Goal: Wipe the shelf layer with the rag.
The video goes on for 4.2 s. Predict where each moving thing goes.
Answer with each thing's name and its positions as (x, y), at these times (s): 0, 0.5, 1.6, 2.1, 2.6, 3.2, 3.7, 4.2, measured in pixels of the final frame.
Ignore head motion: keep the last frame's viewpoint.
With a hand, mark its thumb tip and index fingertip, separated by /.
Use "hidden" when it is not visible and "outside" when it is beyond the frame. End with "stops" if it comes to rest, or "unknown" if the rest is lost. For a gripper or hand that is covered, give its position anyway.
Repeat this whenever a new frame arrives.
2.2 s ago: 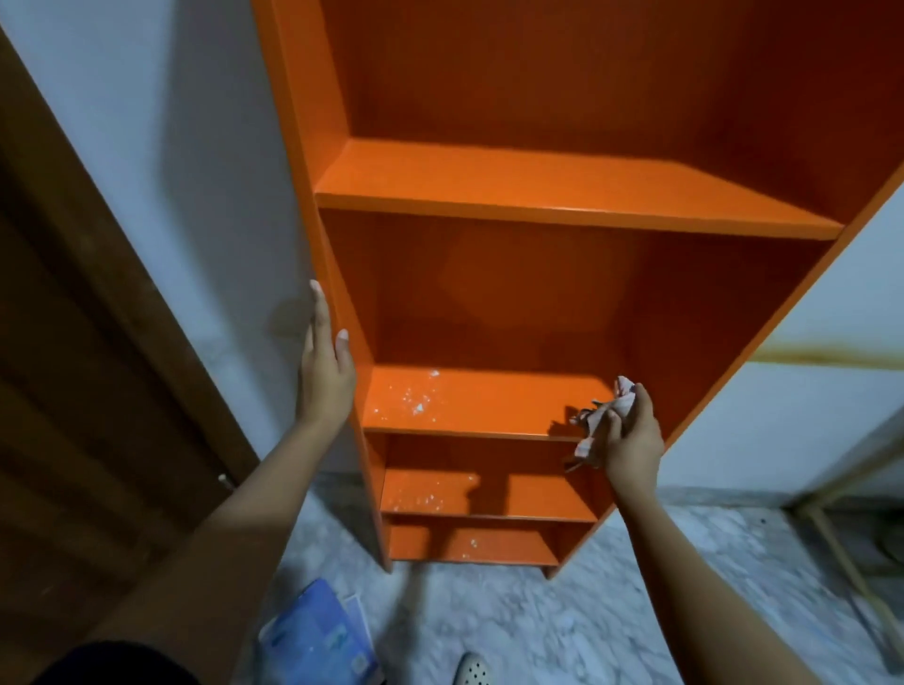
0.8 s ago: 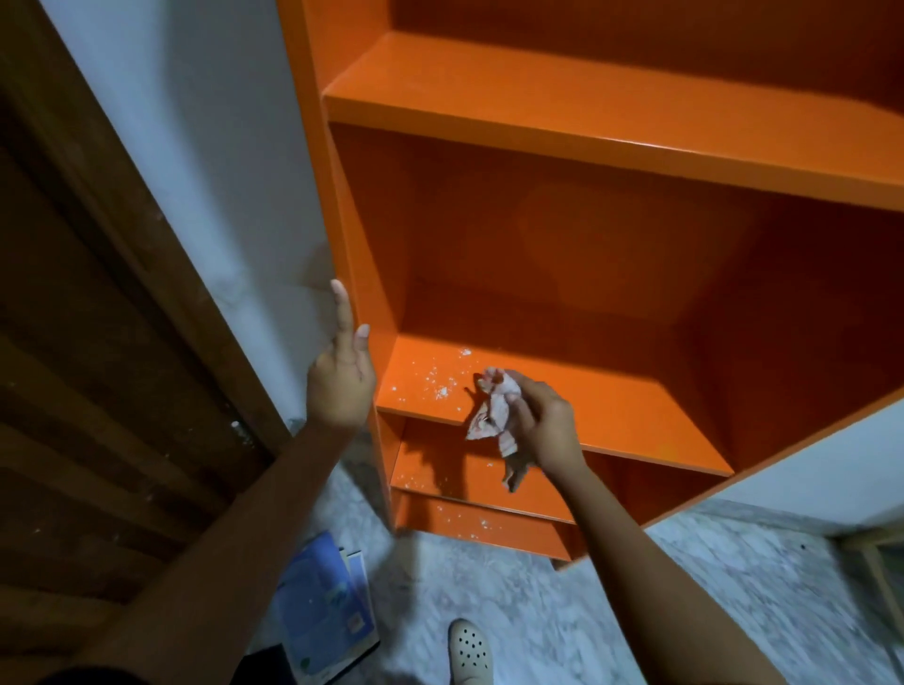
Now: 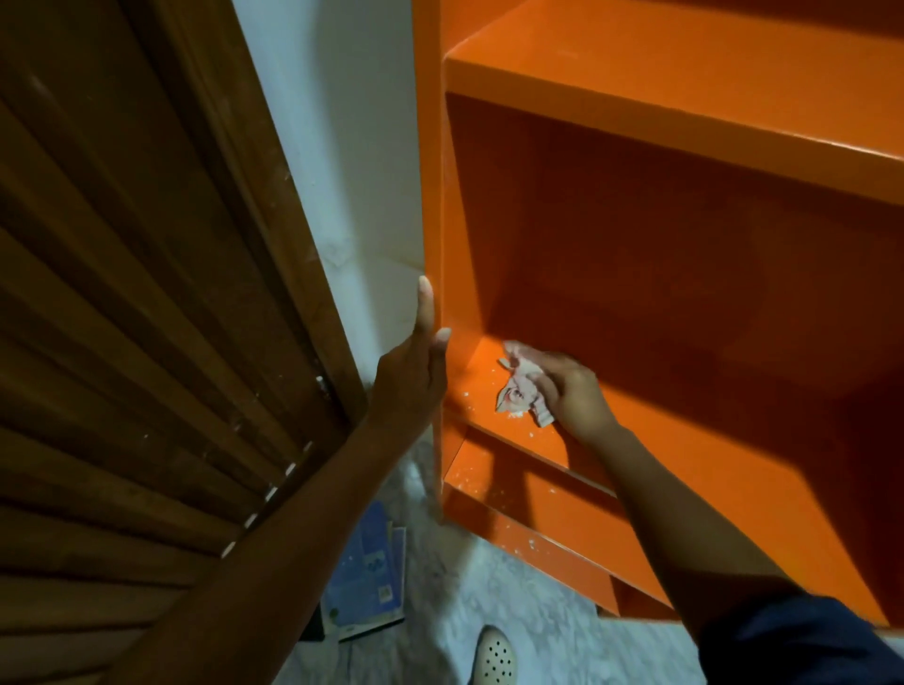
white patterned rag: (524, 387) (530, 379) (605, 451) (554, 459) (451, 410) (457, 405) (514, 436) (618, 485)
left hand: (447, 329)/(413, 272) (444, 330)/(419, 276) (445, 336)/(410, 278) (443, 339)/(418, 278) (441, 334)/(412, 271) (436, 334)/(407, 276) (439, 368)/(427, 308) (555, 444)/(546, 426)
right hand: (536, 375)/(521, 360) (543, 362)/(532, 353) (625, 423)/(612, 409) (554, 445)/(550, 430) (456, 403)/(461, 380) (455, 433)/(466, 403) (522, 457)/(526, 428) (630, 488)/(644, 452)

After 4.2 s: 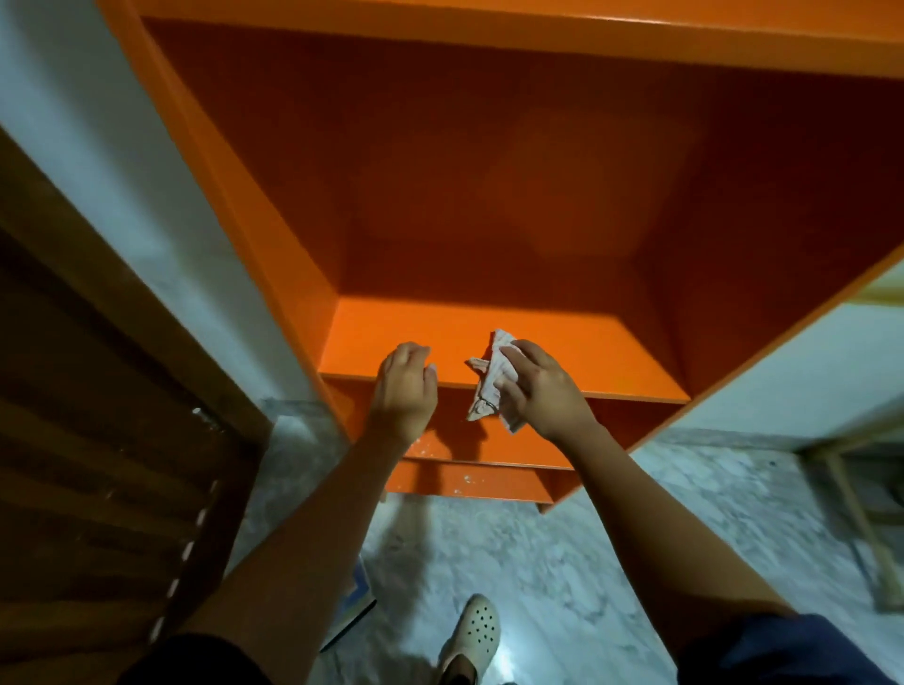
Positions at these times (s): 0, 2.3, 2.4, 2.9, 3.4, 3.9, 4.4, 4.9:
white patterned rag: (494, 379) (654, 402) (657, 414) (565, 465) (491, 458) (473, 427) (454, 422) (452, 438)
left hand: (431, 363)/(424, 354) (528, 353)/(531, 327) (524, 358)/(528, 332) (470, 392)/(476, 377) (351, 448)/(324, 432) (363, 429)/(336, 409) (359, 434)/(333, 419) (360, 436)/(331, 421)
right hand: (502, 376)/(506, 345) (669, 402)/(681, 379) (671, 417)/(680, 391) (590, 453)/(593, 434) (505, 446)/(500, 433) (488, 415)/(490, 416) (463, 409)/(471, 415) (453, 436)/(453, 410)

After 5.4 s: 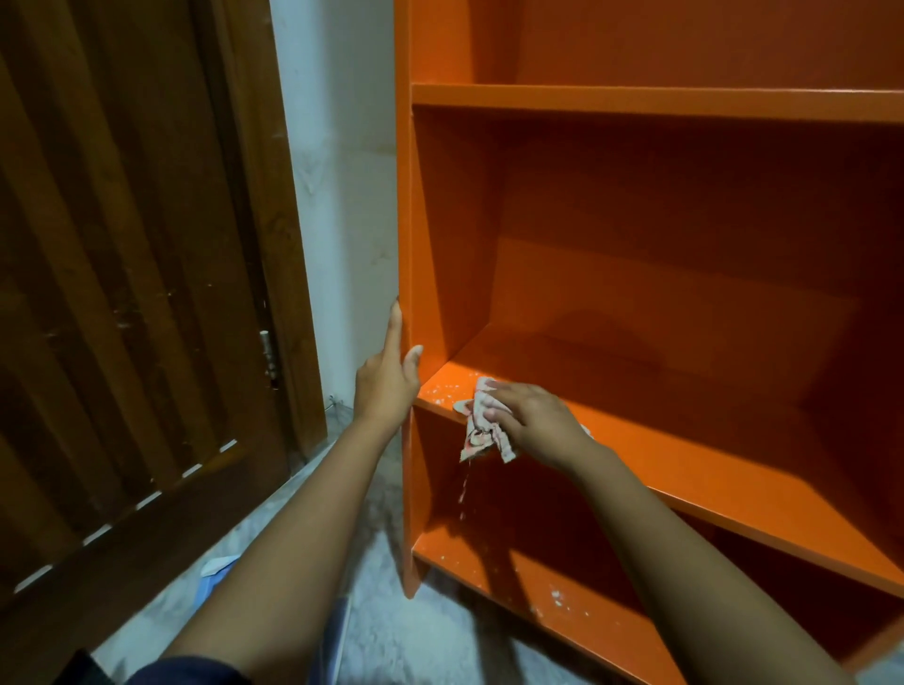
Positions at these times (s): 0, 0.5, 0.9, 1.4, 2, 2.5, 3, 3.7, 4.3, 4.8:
white patterned rag: (484, 424) (568, 404) (481, 378) (446, 418) (781, 498) (612, 463) (477, 408) (454, 396) (457, 408) (437, 462)
left hand: (417, 341)/(386, 296) (418, 341)/(387, 296) (420, 308)/(386, 259) (420, 310)/(389, 258) (416, 321)/(384, 267) (417, 319)/(385, 266) (420, 319)/(389, 265) (418, 315)/(388, 267) (417, 317)/(387, 262) (408, 339)/(386, 287)
right hand: (487, 408)/(478, 384) (575, 386)/(569, 377) (485, 356)/(470, 357) (446, 406)/(436, 390) (814, 492)/(803, 482) (570, 458)/(588, 424) (434, 408)/(452, 371) (394, 397)/(448, 347) (411, 410)/(415, 402) (425, 472)/(427, 453)

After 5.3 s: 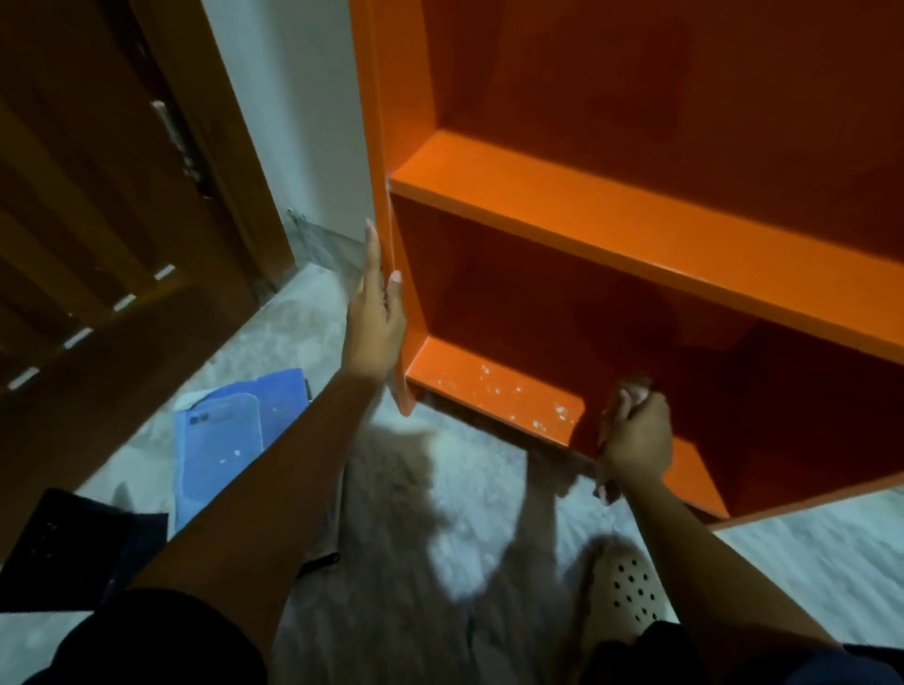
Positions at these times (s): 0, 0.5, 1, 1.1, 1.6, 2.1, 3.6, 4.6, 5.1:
white patterned rag: (624, 417) (590, 427) (534, 412) (566, 423) (645, 456) (608, 447) (434, 374) (462, 360) (420, 372)
left hand: (400, 269)/(369, 218) (396, 280)/(365, 248) (394, 279)/(366, 238) (395, 278)/(367, 237) (393, 281)/(365, 242) (395, 282)/(363, 246) (396, 275)/(373, 248) stops
right hand: (626, 394)/(632, 403) (570, 409)/(593, 407) (555, 375)/(549, 376) (613, 389)/(606, 399) (689, 431)/(698, 438) (598, 429)/(644, 422) (425, 366)/(437, 335) (467, 342)/(462, 345) (428, 360)/(433, 347)

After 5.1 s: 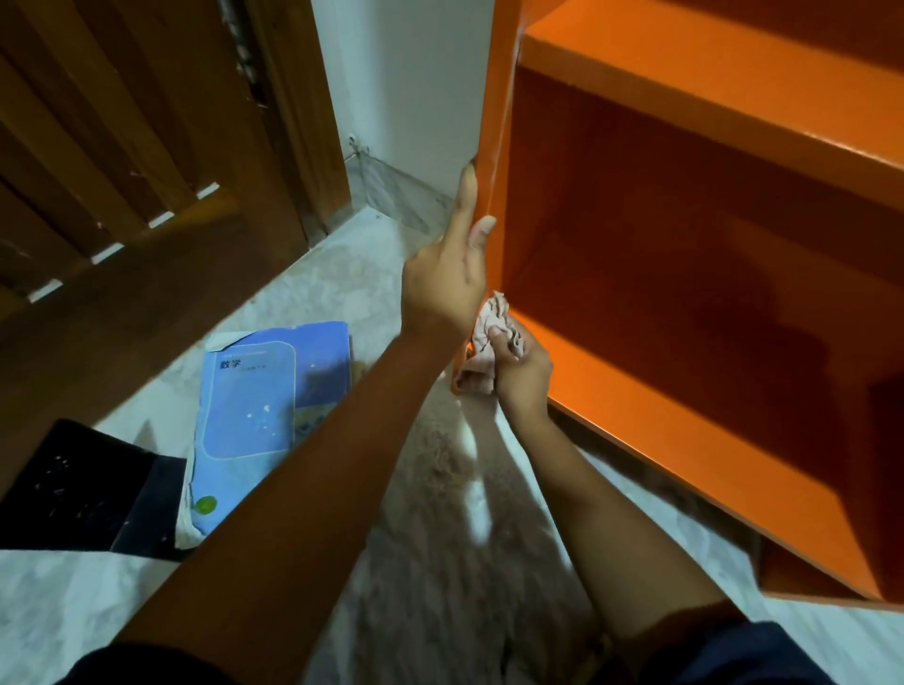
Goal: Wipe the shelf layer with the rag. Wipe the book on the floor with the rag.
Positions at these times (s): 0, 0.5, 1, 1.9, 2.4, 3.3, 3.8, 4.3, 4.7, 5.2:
white patterned rag: (486, 343) (457, 392) (375, 408) (376, 399) (378, 334) hidden outside (171, 104) (373, 223) (214, 325)
blue paperback textbook: (270, 418) (270, 418) (270, 418) (246, 420) (178, 386) hidden hidden hidden hidden hidden
left hand: (494, 210)/(459, 161) (463, 256)/(464, 209) (250, 404)/(237, 382) (225, 369)/(214, 349) (200, 320)/(182, 284) unknown
right hand: (499, 330)/(505, 315) (458, 374)/(451, 377) (392, 393)/(386, 387) (385, 389)/(384, 380) (373, 314)/(381, 297) unknown

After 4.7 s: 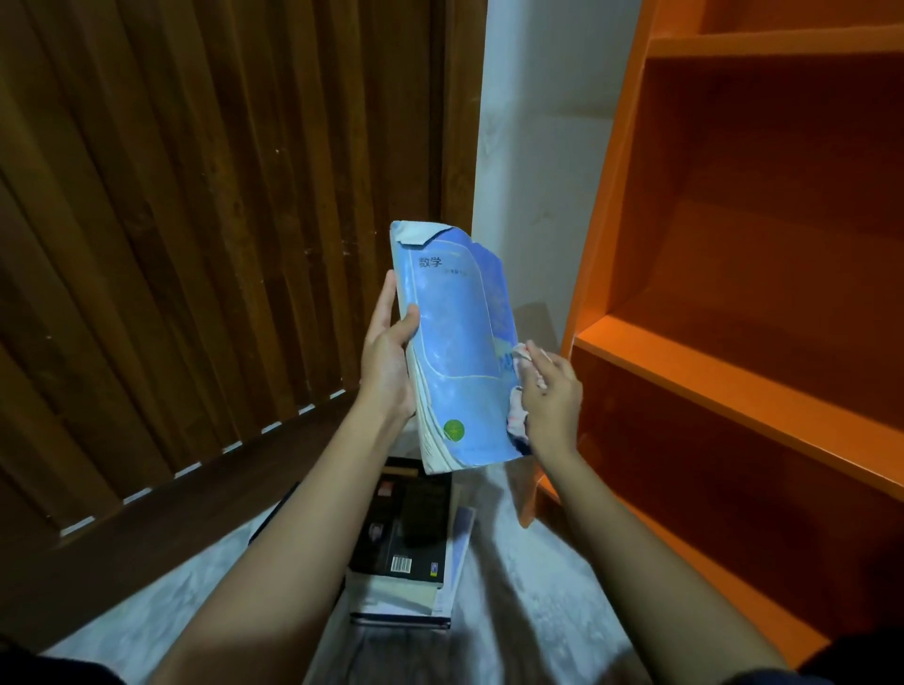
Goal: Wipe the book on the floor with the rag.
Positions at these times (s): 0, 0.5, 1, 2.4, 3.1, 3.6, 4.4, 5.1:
white patterned rag: (521, 395) (492, 415) (544, 414) (467, 443) (523, 334) (524, 345) (454, 432) (494, 463)
blue paperback textbook: (459, 346) (460, 325) (467, 348) (441, 370) (459, 400) (461, 391) (434, 367) (440, 376)
left hand: (422, 310)/(399, 276) (413, 294)/(393, 260) (411, 308)/(396, 268) (396, 308)/(384, 282) (416, 312)/(413, 284) (425, 304)/(425, 277) (393, 314)/(383, 287) (393, 307)/(382, 279)
right hand: (521, 364)/(521, 346) (491, 387)/(488, 354) (537, 369)/(559, 338) (455, 406)/(466, 365) (536, 309)/(544, 291) (535, 317)/(541, 298) (455, 390)/(449, 354) (503, 421)/(500, 393)

